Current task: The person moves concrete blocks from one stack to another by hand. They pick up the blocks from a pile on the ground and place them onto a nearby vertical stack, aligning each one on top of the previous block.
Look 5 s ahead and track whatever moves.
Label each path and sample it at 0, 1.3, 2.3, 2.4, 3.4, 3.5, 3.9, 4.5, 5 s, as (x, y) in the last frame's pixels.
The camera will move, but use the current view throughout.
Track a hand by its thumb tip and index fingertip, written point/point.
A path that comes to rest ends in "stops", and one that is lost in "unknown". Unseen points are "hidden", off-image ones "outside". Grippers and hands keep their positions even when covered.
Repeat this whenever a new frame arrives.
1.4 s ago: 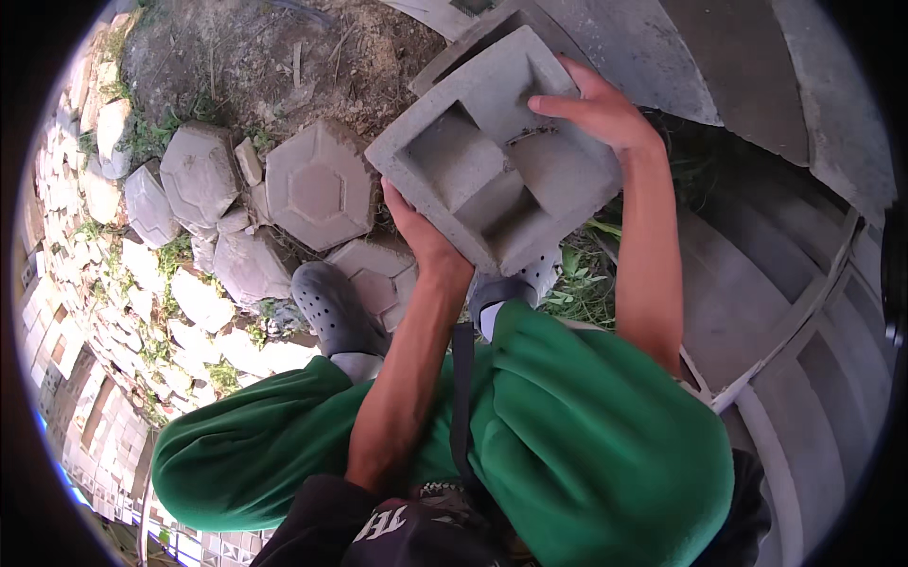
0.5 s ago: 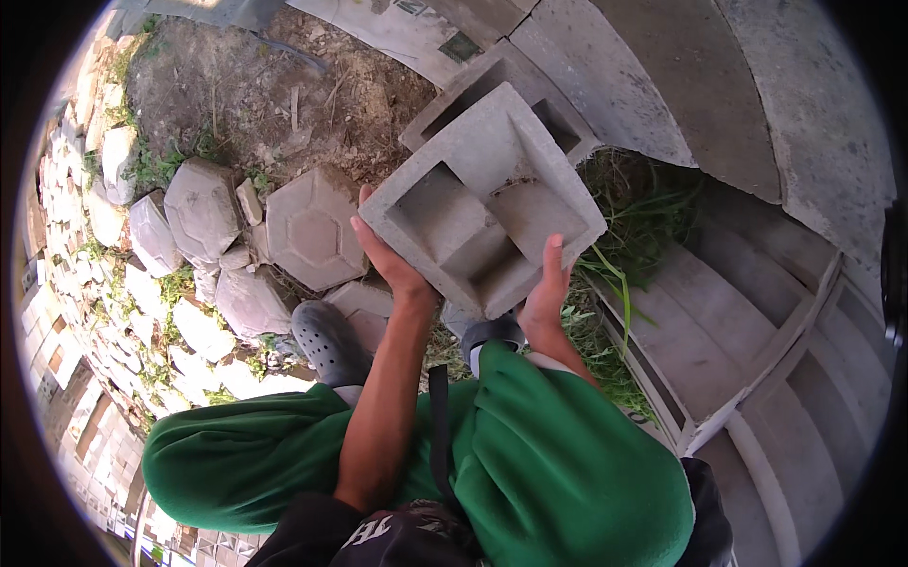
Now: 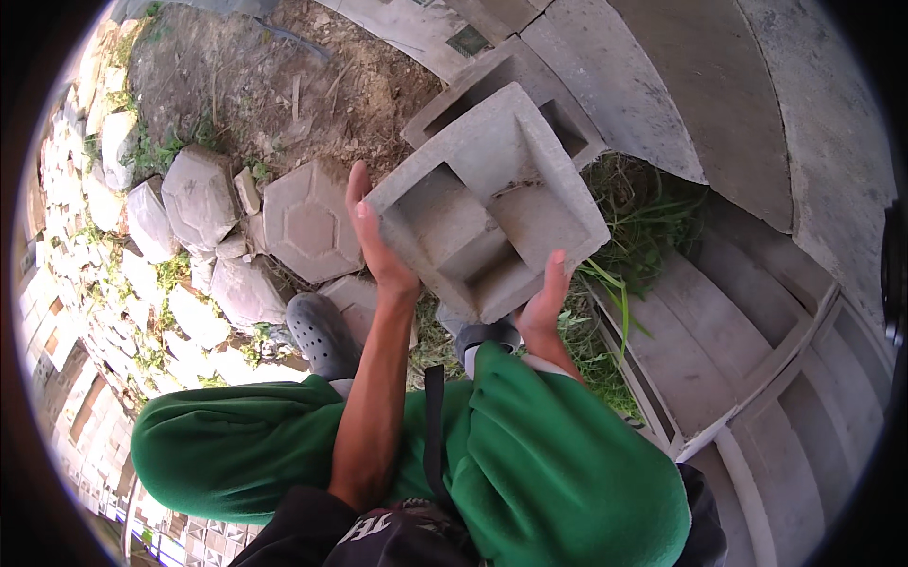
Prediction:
light gray concrete breeze block: (487, 203) (496, 190) (510, 146) (513, 142) (512, 138) (512, 138) (512, 136) (523, 135) (525, 144)
left hand: (364, 204)/(365, 165) (363, 192)/(371, 156) (367, 139)/(392, 112) (372, 132)/(392, 107) (425, 67)/(437, 68) (425, 66)/(436, 69) (437, 55)/(459, 68) (437, 56)/(464, 68) (376, 97)/(436, 90)
right hand: (562, 256)/(560, 229) (573, 234)/(574, 208) (566, 190)/(582, 168) (571, 184)/(584, 159) (474, 264)/(566, 201) (469, 251)/(561, 200) (476, 238)/(546, 198) (487, 234)/(546, 199) (490, 220)/(515, 203)

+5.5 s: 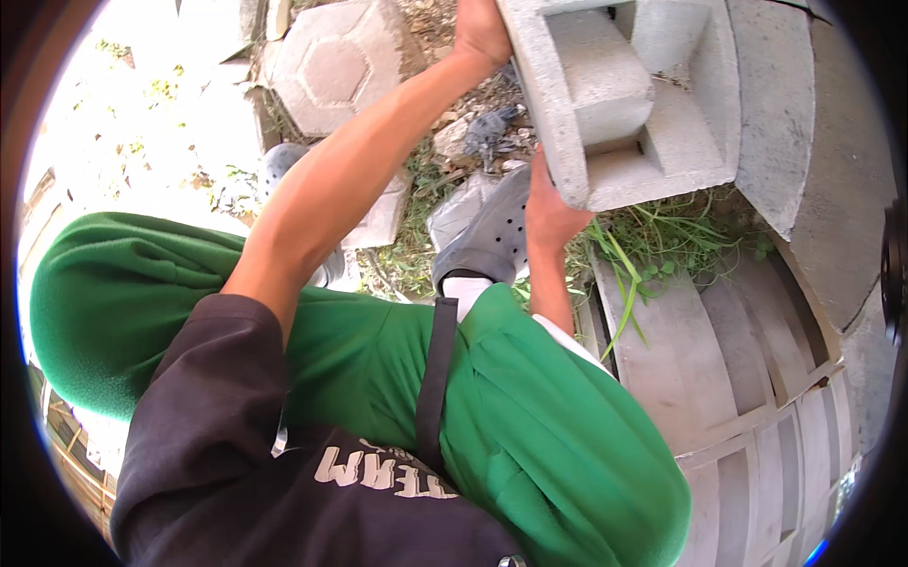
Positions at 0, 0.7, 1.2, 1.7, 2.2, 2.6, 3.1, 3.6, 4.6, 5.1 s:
left hand: outside outside (632, 13)/outside (629, 9)/outside outside stops
right hand: (542, 147)/(569, 141) (619, 211)/(683, 198) (630, 117)/(655, 99) (627, 110)/(651, 96) (674, 126)/(675, 114) (674, 112)/(677, 85) (671, 108)/(660, 90) (673, 112)/(672, 85) (663, 112)/(648, 106) (660, 114)/(646, 105)

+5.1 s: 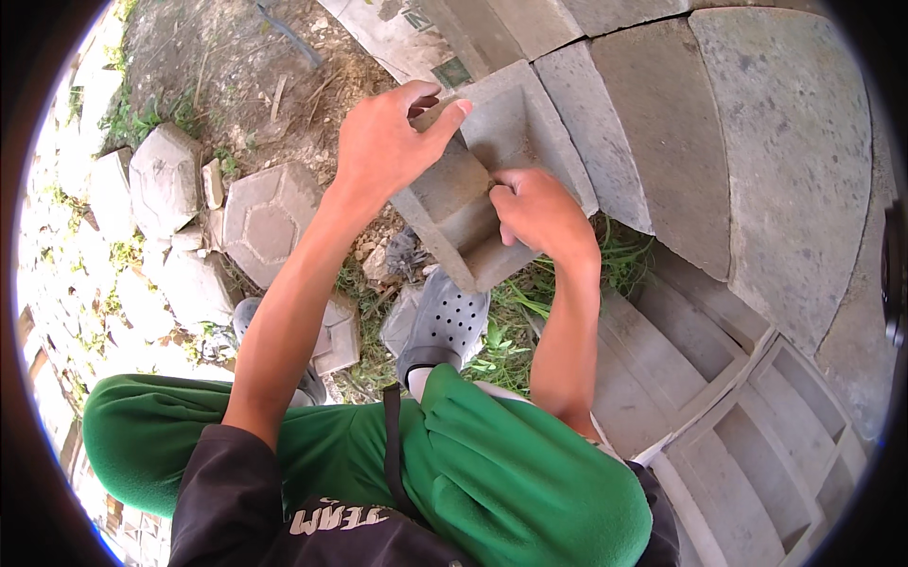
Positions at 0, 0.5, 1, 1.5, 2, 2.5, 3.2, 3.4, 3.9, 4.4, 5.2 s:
right hand: (514, 194)/(510, 185) (508, 198)/(505, 193) (504, 201)/(501, 189) (499, 190)/(497, 187) (485, 174)/(487, 163) unknown

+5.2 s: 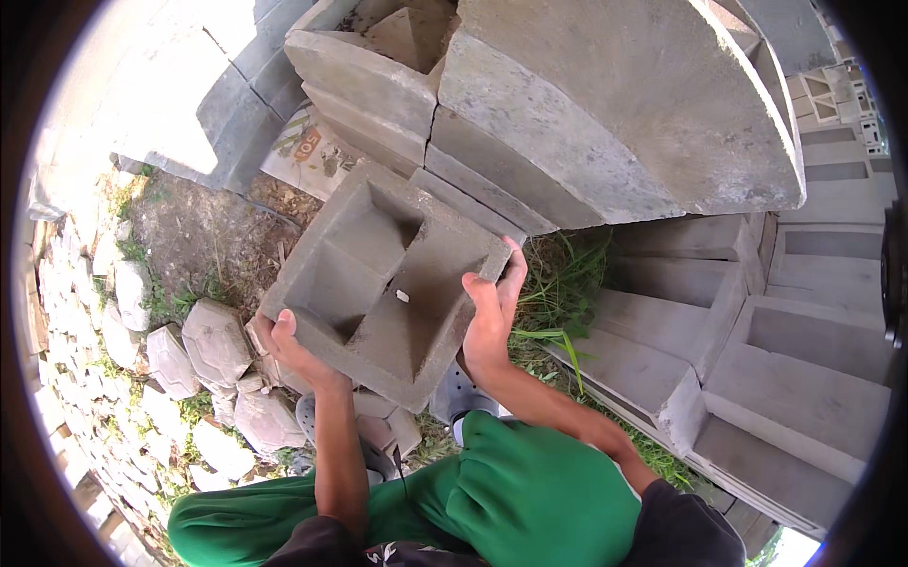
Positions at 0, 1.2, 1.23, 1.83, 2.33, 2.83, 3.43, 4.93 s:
brownish gray concrete breeze block: (386, 283) (414, 281) (414, 281) (406, 283) (397, 278) (400, 279) (428, 278) (440, 276)
left hand: (284, 317)/(282, 294) (274, 301)/(317, 277) (274, 297)/(320, 276) (305, 225)/(340, 241) (314, 213)/(346, 233) (320, 216)/(352, 237) (319, 214)/(359, 227) (364, 322)/(353, 275)
right hand: (468, 277)/(502, 239) (489, 284)/(523, 246) (493, 285)/(524, 247) (470, 333)/(504, 280) (426, 396)/(474, 308) (428, 382)/(480, 306) (440, 383)/(486, 301) (448, 382)/(456, 344)

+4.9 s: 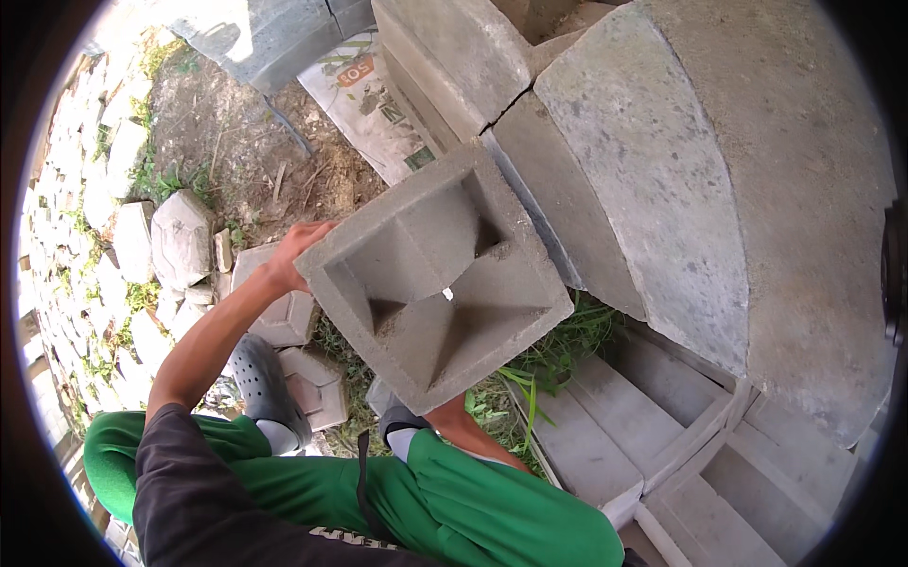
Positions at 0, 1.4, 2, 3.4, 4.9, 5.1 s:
brownish gray concrete breeze block: (437, 278) (452, 267) (440, 268) (138, 509) hidden hidden
left hand: (337, 286)/(345, 230) (356, 264)/(374, 207) (322, 269)/(387, 199) unknown
right hand: (398, 383)/(422, 348) (419, 369)/(446, 338) (424, 365)/(443, 339) outside unknown

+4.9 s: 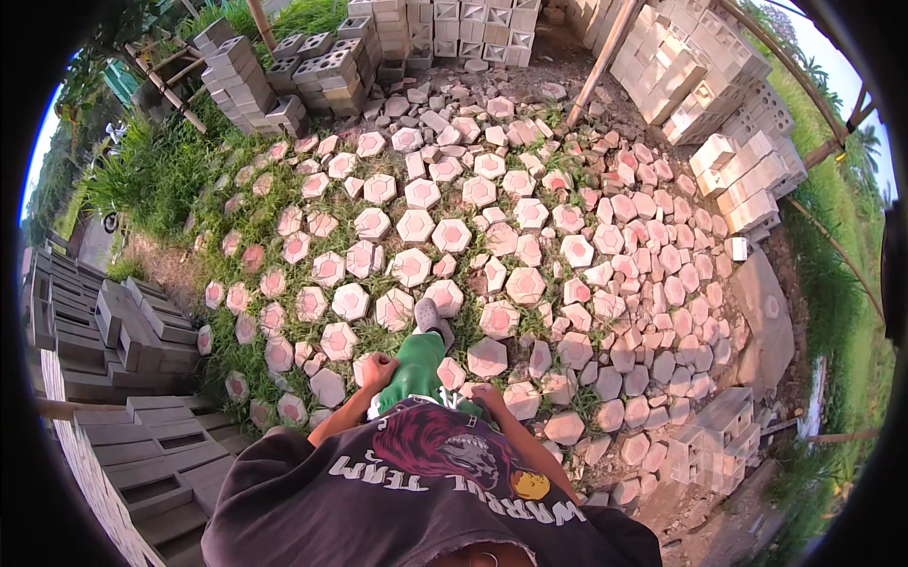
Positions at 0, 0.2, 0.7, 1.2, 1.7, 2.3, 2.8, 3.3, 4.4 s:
left hand: (395, 363)/(387, 364) (407, 305)/(396, 311) (381, 248)/(380, 265) (389, 198)/(387, 208) (399, 125)/(394, 133) (398, 74)/(399, 85) (418, 64)/(418, 69) (441, 40)/(440, 43) (429, 45)/(430, 50)
right hand: (468, 389)/(470, 394) (486, 356)/(490, 357) (472, 241)/(478, 245) (467, 154)/(471, 162) (463, 133)/(469, 138) (440, 78)/(448, 81) (455, 54)/(461, 58) (496, 48)/(502, 49) (435, 51)/(438, 52)

